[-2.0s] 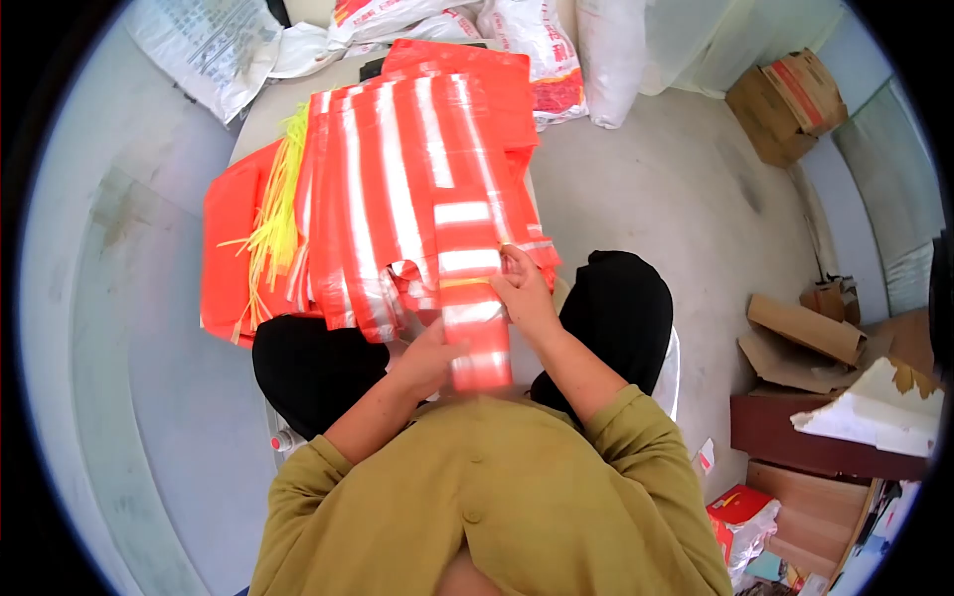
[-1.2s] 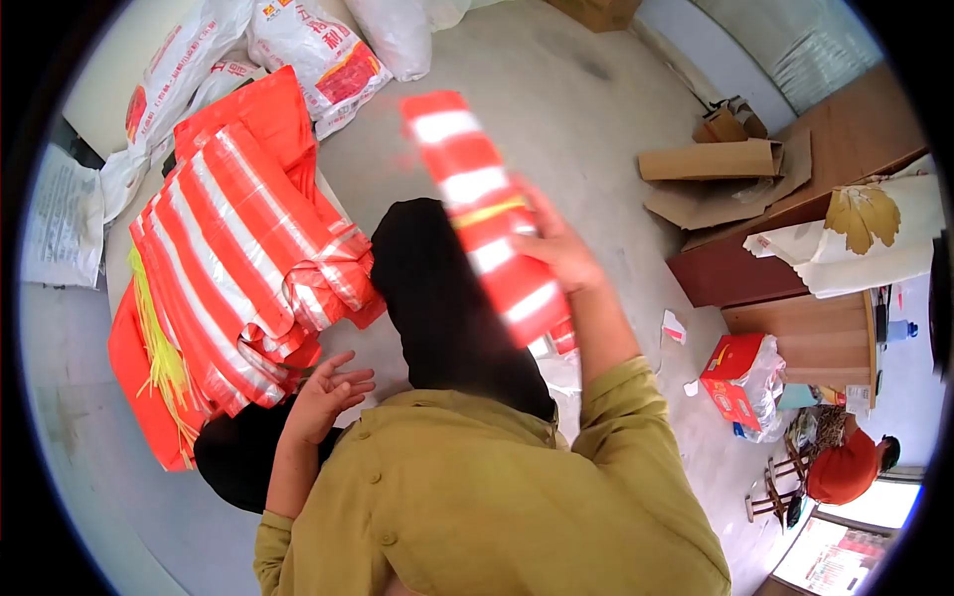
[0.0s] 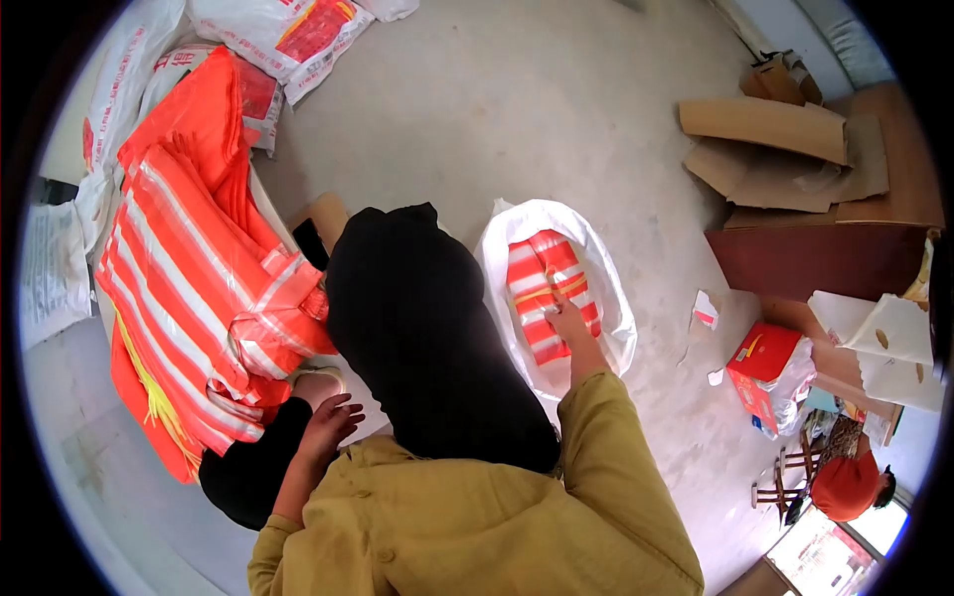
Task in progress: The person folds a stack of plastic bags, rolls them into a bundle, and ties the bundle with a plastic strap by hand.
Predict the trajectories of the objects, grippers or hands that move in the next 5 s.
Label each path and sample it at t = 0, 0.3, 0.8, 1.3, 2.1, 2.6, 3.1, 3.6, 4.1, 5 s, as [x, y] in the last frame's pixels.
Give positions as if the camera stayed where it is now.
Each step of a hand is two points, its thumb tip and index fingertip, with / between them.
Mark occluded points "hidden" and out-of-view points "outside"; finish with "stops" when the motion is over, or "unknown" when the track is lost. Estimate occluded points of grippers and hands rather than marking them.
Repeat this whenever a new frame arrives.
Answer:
left hand: [346, 410]/[349, 396] [345, 410]/[349, 398] [346, 413]/[350, 403] [364, 417]/[363, 401] [217, 410]/[178, 382] [207, 382]/[173, 321] [194, 380]/[167, 323] [204, 382]/[167, 334] [202, 383]/[170, 338] [198, 382]/[178, 351]
right hand: [546, 313]/[553, 292] [552, 311]/[552, 299] [523, 328]/[521, 312] [531, 328]/[526, 323] [328, 225]/[314, 186] [210, 286]/[184, 264] [208, 286]/[182, 261] [201, 299]/[178, 274] [226, 334]/[189, 322] [207, 326]/[184, 331]

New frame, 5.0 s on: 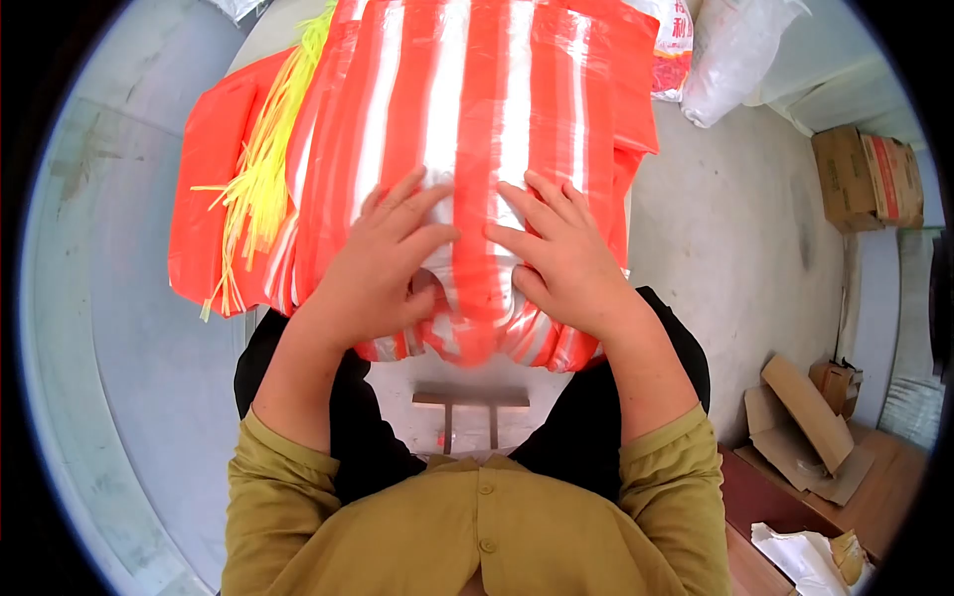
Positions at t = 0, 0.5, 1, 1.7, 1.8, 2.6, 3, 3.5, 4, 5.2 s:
batch of red-and-white striped plastic bags: [477, 134] [477, 135] [479, 136] [477, 137] [478, 138] [478, 150] [477, 141] [485, 135] [489, 133] [484, 155]
left hand: [422, 280]/[452, 233] [448, 268]/[460, 240] [436, 236]/[462, 216] [438, 232]/[458, 216] [437, 233]/[459, 218] [442, 240]/[463, 228] [435, 250]/[458, 239] [334, 211]/[353, 179] [303, 211]/[310, 184] [348, 301]/[358, 253]
right hand: [527, 260]/[492, 229] [513, 246]/[507, 237] [607, 220]/[614, 187] [608, 211]/[618, 175] [610, 215]/[619, 177] [638, 370]/[579, 318] [584, 315]/[582, 268] [492, 257]/[484, 243] [499, 234]/[501, 232] [388, 364]/[368, 361]

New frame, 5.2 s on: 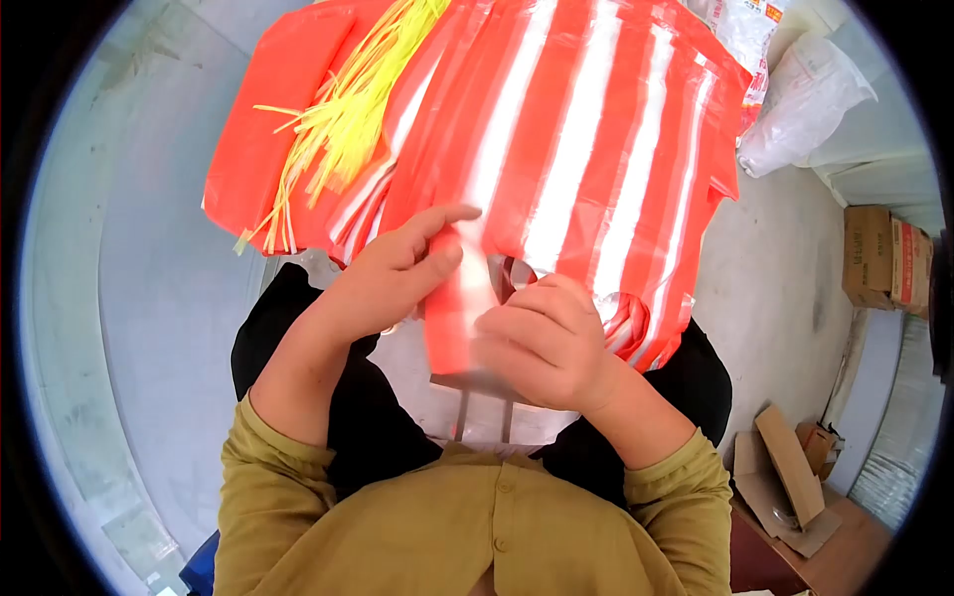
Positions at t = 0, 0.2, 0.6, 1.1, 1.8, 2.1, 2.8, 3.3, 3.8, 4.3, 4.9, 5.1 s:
batch of red-and-white striped plastic bags: [589, 156] [591, 150] [604, 132] [608, 143] [611, 149] [620, 146] [626, 151] [621, 145] [607, 140] [610, 140] stops
left hand: [453, 268]/[466, 219] [460, 257]/[464, 220] [527, 250]/[544, 224] [544, 263]/[579, 242] [526, 293]/[586, 265] [529, 268]/[583, 252] [553, 257]/[579, 247] [540, 272]/[601, 255] [534, 285]/[576, 269] [538, 288]/[575, 276] [560, 269]/[580, 256] [571, 245]/[579, 233]
right hand: [496, 345]/[486, 338] [542, 309]/[539, 290] [611, 258]/[624, 218] [634, 277]/[636, 252] [604, 318]/[605, 304] [660, 266]/[663, 246] [706, 274]/[720, 230] [684, 326]/[660, 308] [630, 284]/[617, 260] [611, 244]/[610, 212] [633, 243]/[632, 220] [607, 296]/[607, 282]

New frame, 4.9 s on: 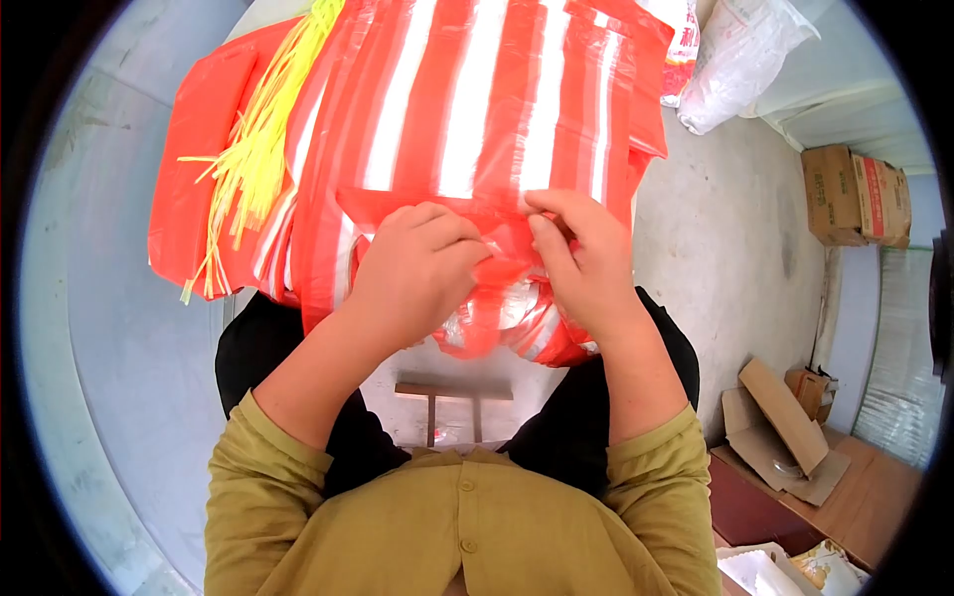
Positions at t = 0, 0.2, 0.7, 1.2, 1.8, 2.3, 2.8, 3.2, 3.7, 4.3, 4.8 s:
batch of red-and-white striped plastic bags: [495, 122] [494, 121] [498, 120] [495, 114] [469, 152] [476, 147] [491, 162] [496, 160] [496, 171] stops
left hand: [462, 267]/[478, 251] [470, 241]/[473, 227] [464, 243]/[483, 217] [434, 239]/[466, 207] [377, 273]/[393, 246] [385, 208]/[375, 205] [376, 216]/[377, 210] [373, 249]/[385, 237] [383, 274]/[396, 265] [389, 287]/[402, 273] [390, 280]/[399, 262]
right hand: [532, 226]/[526, 202] [512, 288]/[506, 273] [520, 261]/[503, 232] [524, 254]/[504, 219] [525, 272]/[498, 250] [568, 259]/[565, 226] [594, 270]/[600, 244] [608, 271]/[610, 242] [624, 278]/[621, 255] [582, 319]/[541, 275] [571, 299]/[527, 264]

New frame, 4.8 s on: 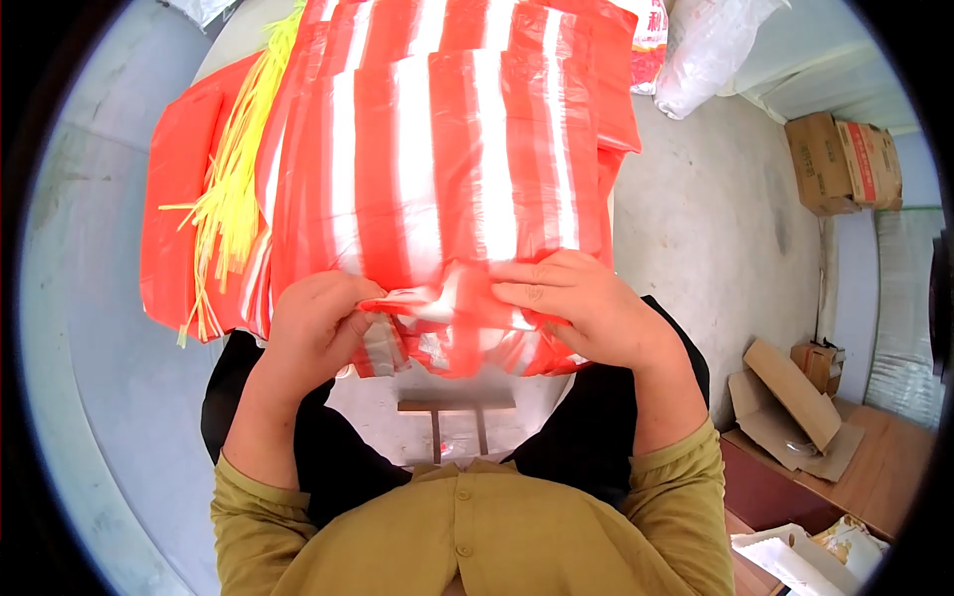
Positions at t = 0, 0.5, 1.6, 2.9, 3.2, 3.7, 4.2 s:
batch of red-and-white striped plastic bags: [453, 194] [446, 185] [463, 184] [439, 182] [435, 178] [424, 217] [432, 211]
left hand: [366, 313]/[370, 296] [359, 246]/[347, 228] [339, 226]/[336, 205] [377, 287]/[409, 224] [354, 276]/[390, 219] [321, 307]/[350, 268] [303, 281]/[311, 265]
right hand: [547, 313]/[496, 285] [531, 233]/[517, 212] [606, 257]/[597, 229] [514, 271]/[478, 225] [513, 261]/[477, 219] [556, 289]/[516, 249] [587, 240]/[591, 234]

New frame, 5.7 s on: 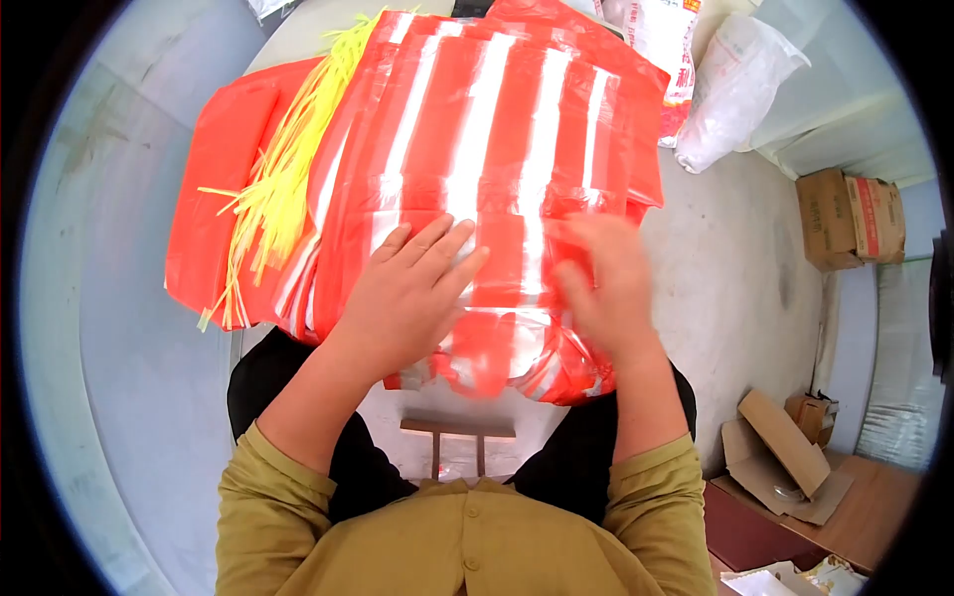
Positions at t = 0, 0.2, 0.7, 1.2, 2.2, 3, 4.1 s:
batch of red-and-white striped plastic bags: [484, 250] [484, 251] [482, 248] [481, 255] [501, 204] [501, 228] [490, 231]
left hand: [449, 304]/[480, 250] [434, 295]/[472, 241] [385, 293]/[418, 226] [360, 290]/[389, 243] [391, 236]/[413, 191] [454, 305]/[460, 221] [492, 340]/[484, 249]
right hand: [555, 271]/[570, 228] [502, 314]/[495, 246] [545, 301]/[539, 236] [562, 294]/[556, 240] [598, 223]/[594, 181] [500, 260]/[505, 197] [522, 237]/[557, 168]

